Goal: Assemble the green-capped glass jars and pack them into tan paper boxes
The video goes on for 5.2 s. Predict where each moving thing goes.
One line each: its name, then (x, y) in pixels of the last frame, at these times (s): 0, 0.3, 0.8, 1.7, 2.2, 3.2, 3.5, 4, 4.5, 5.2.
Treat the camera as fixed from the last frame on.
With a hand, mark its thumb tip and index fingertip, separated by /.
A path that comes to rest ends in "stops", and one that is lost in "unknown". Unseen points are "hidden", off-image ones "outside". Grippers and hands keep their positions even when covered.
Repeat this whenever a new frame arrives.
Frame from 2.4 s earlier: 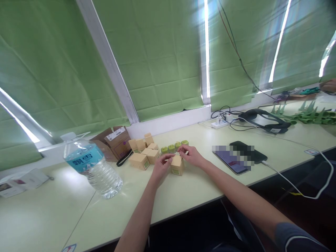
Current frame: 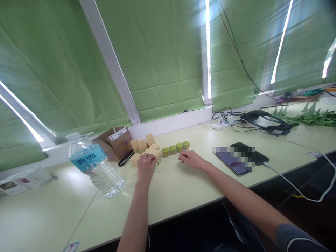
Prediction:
tan paper box with green label: (142, 146) (142, 146) (142, 146) (142, 146) (144, 145) (154, 135) (177, 148) (174, 159) (178, 158) (176, 151)
left hand: (156, 159)/(156, 160) (171, 162)/(168, 169) (171, 165)/(168, 172) (158, 159)/(156, 169) (140, 142)/(141, 136) (154, 132)/(155, 130) (171, 149)/(174, 146) (167, 155)/(171, 150) (171, 155)/(172, 153) (174, 156)/(172, 148)
right hand: (181, 156)/(180, 162) (181, 158)/(181, 162) (183, 157)/(181, 152) (182, 159)/(179, 157) (182, 159)/(179, 158) (180, 157)/(178, 158) (183, 148)/(180, 150) (180, 155)/(182, 161) (179, 167)/(177, 152) (179, 153)/(179, 159)

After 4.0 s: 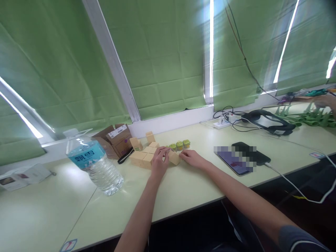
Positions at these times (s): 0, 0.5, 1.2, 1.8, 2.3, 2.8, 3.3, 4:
tan paper box with green label: (174, 157) (178, 157) (176, 150) (181, 156) (181, 155) (181, 160) (182, 160) (181, 163)
left hand: (167, 153)/(171, 149) (171, 154)/(173, 151) (174, 155)/(172, 146) (179, 162)/(172, 147) (179, 162)/(175, 153) (181, 167)/(178, 151) (182, 163)/(180, 154) (181, 162)/(180, 153)
right hand: (180, 154)/(182, 159) (179, 165)/(177, 150) (180, 151)/(180, 157) (188, 150)/(187, 140) (187, 150)/(187, 138) (187, 149)/(188, 141) (185, 144)/(186, 140) (183, 146)/(181, 138)

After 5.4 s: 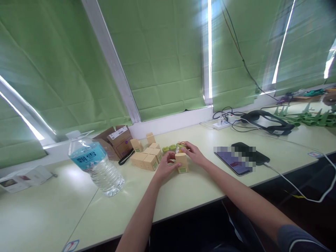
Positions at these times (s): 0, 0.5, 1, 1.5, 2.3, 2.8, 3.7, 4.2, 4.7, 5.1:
left hand: (181, 164)/(176, 156) (181, 163)/(176, 156) (180, 162)/(175, 155) (180, 162)/(178, 155) (177, 156)/(178, 158) (175, 155)/(175, 158) stops
right hand: (182, 148)/(179, 145) (182, 150)/(178, 148) (181, 152)/(178, 152) (181, 154)/(180, 157) (181, 154)/(178, 159) (180, 154)/(179, 155) (181, 151)/(180, 153) (181, 153)/(181, 156) (180, 153)/(184, 162) (180, 153)/(182, 162)

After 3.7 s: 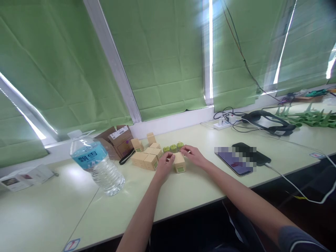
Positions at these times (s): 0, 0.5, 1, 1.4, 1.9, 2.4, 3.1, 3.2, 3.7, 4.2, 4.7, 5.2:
tan paper box with green label: (179, 163) (179, 163) (179, 164) (180, 164) (180, 165) (157, 142) (141, 149) (141, 150) (142, 150) hidden hidden hidden
tan paper box with green label: hidden hidden hidden hidden hidden hidden hidden hidden hidden (143, 137) (144, 137) (162, 137)
left hand: (175, 155)/(174, 158) (173, 155)/(175, 157) (174, 155)/(177, 161) (174, 156)/(177, 162) (181, 163)/(181, 156) (157, 138)/(154, 134) (146, 145)/(143, 145) (146, 147)/(143, 147) (145, 148)/(145, 147) (148, 140)/(145, 135) (146, 138)/(145, 134) (158, 132)/(156, 128)
right hand: (182, 151)/(181, 153) (181, 153)/(182, 156) (181, 153)/(184, 162) (181, 153)/(183, 162) (181, 151)/(180, 156) (181, 157)/(181, 160) (182, 162)/(181, 163) (182, 162)/(181, 163) (182, 162)/(180, 164) (182, 162)/(180, 164) (182, 162)/(180, 163) (183, 157)/(181, 160)

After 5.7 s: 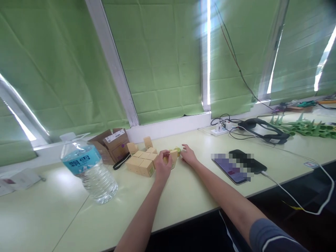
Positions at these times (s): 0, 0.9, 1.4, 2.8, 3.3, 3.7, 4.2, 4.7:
tan paper box with green label: (172, 158) (177, 166) (178, 166) (176, 165) stops
left hand: (170, 155)/(169, 153) (177, 163)/(174, 157) (178, 164)/(175, 158) (175, 163)/(169, 158) stops
right hand: (181, 153)/(181, 145) (182, 144)/(180, 149) (178, 146)/(176, 145) (174, 155)/(171, 150) (176, 160)/(171, 154) (174, 158)/(175, 158) (175, 159)/(173, 160) (174, 158)/(173, 156)

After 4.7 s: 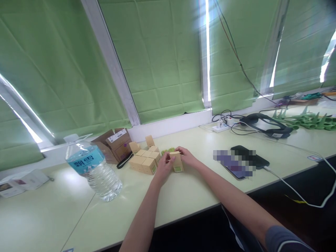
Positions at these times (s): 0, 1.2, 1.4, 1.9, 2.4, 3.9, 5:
tan paper box with green label: (177, 162) (178, 163) (178, 163) (178, 162) (176, 160) (172, 155) (172, 156)
green-capped glass jar: hidden hidden hidden hidden hidden (187, 149) (180, 160)
right hand: (176, 156)/(175, 154) (175, 156)/(175, 155) (174, 157)/(175, 156) (176, 156)/(175, 155) (179, 154)/(175, 153) (185, 140)/(187, 144) (175, 153)/(177, 156)

